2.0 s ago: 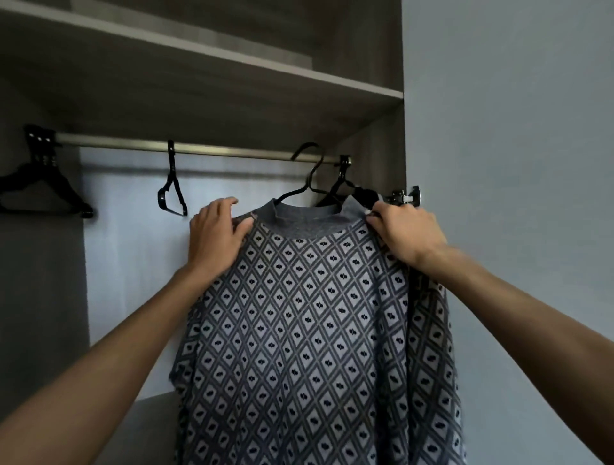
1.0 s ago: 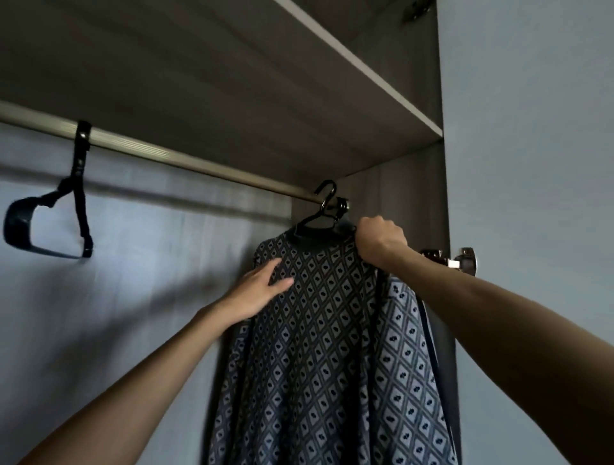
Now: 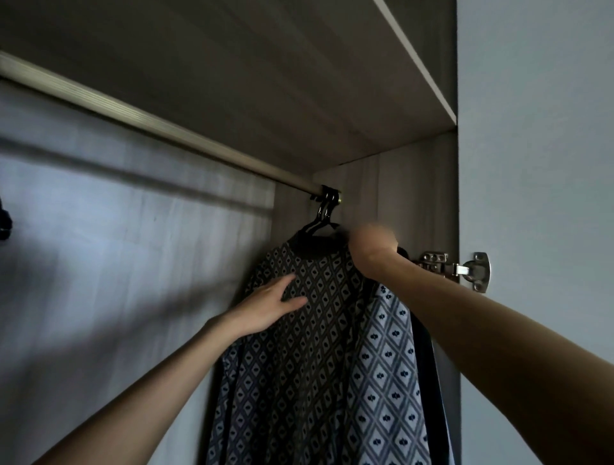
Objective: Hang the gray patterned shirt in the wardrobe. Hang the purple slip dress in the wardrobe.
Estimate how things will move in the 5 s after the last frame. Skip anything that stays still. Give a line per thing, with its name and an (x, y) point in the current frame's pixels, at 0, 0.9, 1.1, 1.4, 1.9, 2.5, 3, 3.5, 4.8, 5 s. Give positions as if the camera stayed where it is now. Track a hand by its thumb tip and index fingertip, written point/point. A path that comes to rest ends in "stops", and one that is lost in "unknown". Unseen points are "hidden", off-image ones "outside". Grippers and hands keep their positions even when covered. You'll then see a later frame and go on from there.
gray patterned shirt: (321, 355) (328, 389) (327, 401) (338, 433) stops
left hand: (307, 298)/(296, 272) (377, 370)/(348, 322) (391, 387)/(353, 337) outside/(440, 442) unknown
right hand: (366, 242)/(361, 243) (397, 378)/(414, 353) (425, 434)/(442, 402) outside unknown

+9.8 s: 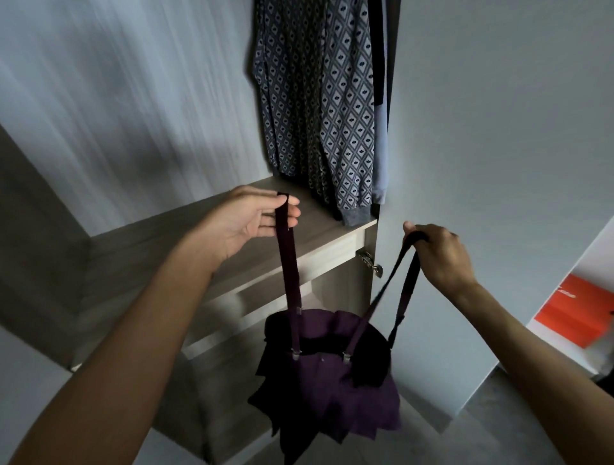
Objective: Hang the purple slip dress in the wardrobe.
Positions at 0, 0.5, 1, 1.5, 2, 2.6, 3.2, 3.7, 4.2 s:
purple slip dress: (328, 379) (322, 357) (318, 365) (335, 372) (347, 353) (349, 358) (351, 336) (333, 329) (218, 214)
left hand: (287, 200)/(298, 203) (273, 210)/(280, 197) (291, 210)/(301, 211) (287, 207)/(297, 200) (294, 203)/(304, 201) (284, 202)/(292, 204) (250, 166)/(261, 169) (141, 44)/(152, 35) outside
right hand: (406, 225)/(408, 248) (382, 237)/(376, 246) (384, 252)/(380, 239) (401, 231)/(377, 221) (425, 214)/(427, 208) (392, 195)/(385, 186) (364, 133)/(363, 124) (319, 48)/(318, 33) outside

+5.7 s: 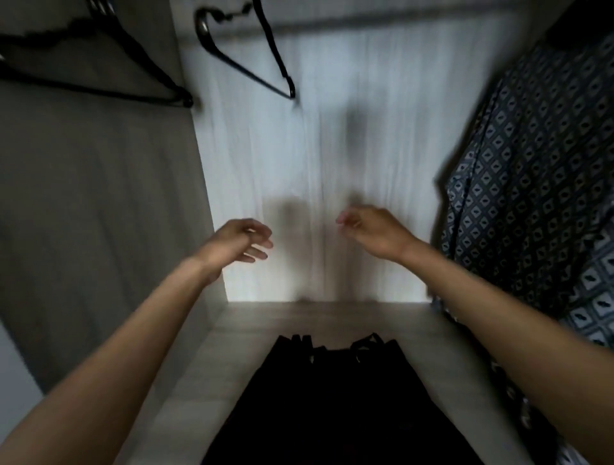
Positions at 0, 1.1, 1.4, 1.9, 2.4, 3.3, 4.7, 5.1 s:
purple slip dress: (338, 407) (338, 407) (338, 407) (338, 407) (338, 407) (345, 399) (351, 377) (337, 398)
black hanger: (249, 43) (236, 39) (229, 8) (325, 262) (372, 381) (377, 310) (333, 258) (294, 257)
left hand: (264, 230)/(270, 230) (186, 84)/(194, 73) (201, 109)/(206, 101) (276, 271)/(280, 266) (322, 407)/(299, 384) (273, 257)/(274, 244) (299, 250)/(291, 258) (268, 255)/(264, 264)
right hand: (336, 221)/(334, 220) (223, 14)/(211, 12) (229, 4)/outside (334, 294)/(322, 285) (368, 389)/(365, 371) (385, 301)/(380, 292) (352, 240)/(345, 234) (348, 377)/(352, 364)

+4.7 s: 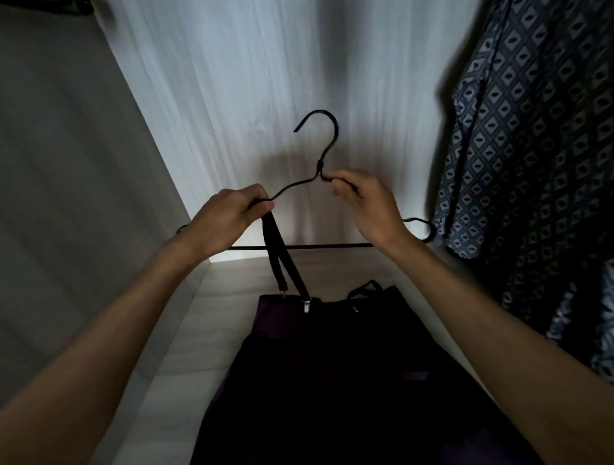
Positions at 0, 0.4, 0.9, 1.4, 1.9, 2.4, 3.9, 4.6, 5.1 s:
purple slip dress: (345, 383) (331, 397) (341, 402) (333, 364) (326, 334) (323, 330) hidden hidden hidden
black hanger: (315, 206) (267, 210) (273, 197) (247, 149) (255, 137) (252, 125) hidden hidden hidden
left hand: (269, 201)/(261, 213) (233, 212)/(231, 224) (237, 207)/(241, 219) (199, 166)/(204, 180) (198, 145)/(198, 160) (193, 130)/(191, 150) unknown
right hand: (337, 180)/(327, 173) (346, 336)/(349, 322) (382, 267)/(375, 254) (407, 144)/(392, 109) (388, 104)/(375, 97) (373, 120)/(353, 120) unknown

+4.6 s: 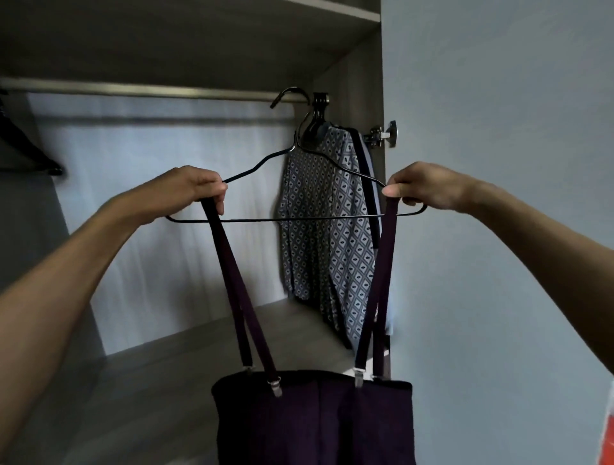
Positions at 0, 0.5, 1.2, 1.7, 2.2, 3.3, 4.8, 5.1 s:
purple slip dress: (317, 420) (330, 407) (313, 352) (287, 283) (262, 236) (297, 223) (314, 285) (320, 283)
black hanger: (296, 175) (295, 183) (295, 159) (288, 91) (273, 87) (311, 116) (316, 149) hidden
left hand: (225, 187)/(223, 208) (222, 220)/(220, 222) (227, 171)/(226, 186) (222, 107)/(217, 102) (240, 135)/(226, 115) (294, 173)/(288, 160) (320, 253)/(307, 240) (325, 258)/(312, 242)
right hand: (381, 192)/(396, 204) (378, 203)/(386, 193) (360, 160)/(373, 171) (339, 63)/(338, 73) (297, 77)/(302, 76) (329, 112)/(330, 114) (333, 272)/(332, 254) (329, 298)/(328, 292)

